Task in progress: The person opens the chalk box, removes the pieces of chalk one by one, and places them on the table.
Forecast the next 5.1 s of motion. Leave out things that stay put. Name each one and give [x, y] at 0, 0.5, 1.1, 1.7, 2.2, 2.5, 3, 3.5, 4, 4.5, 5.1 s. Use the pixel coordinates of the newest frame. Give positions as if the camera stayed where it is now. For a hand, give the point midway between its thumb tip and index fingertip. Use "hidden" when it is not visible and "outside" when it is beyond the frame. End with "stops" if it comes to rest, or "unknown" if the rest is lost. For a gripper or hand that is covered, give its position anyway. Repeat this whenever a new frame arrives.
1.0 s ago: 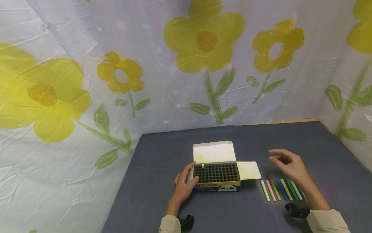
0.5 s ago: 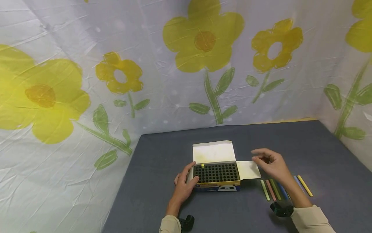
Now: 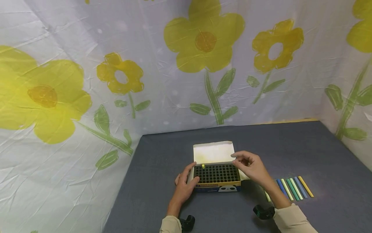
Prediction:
yellow chalk stick: [203, 166] [203, 166] [203, 166] [203, 166] [203, 166] [202, 165] [202, 163] [204, 160] [210, 159] [218, 163] [235, 167]
right hand: [229, 159] [210, 165] [201, 167] [200, 167] [200, 167] [199, 165] [198, 164] [200, 157] [207, 152] [215, 154] [232, 158]

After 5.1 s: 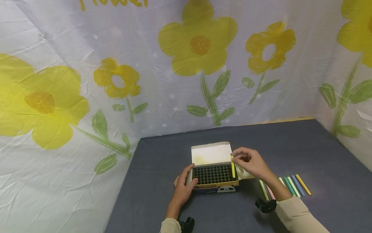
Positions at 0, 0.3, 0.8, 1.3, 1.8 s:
yellow chalk stick: [233, 167] [245, 168] [268, 170] [294, 174] [308, 181]
right hand: [229, 158] [240, 159] [262, 160] [286, 164] [295, 171]

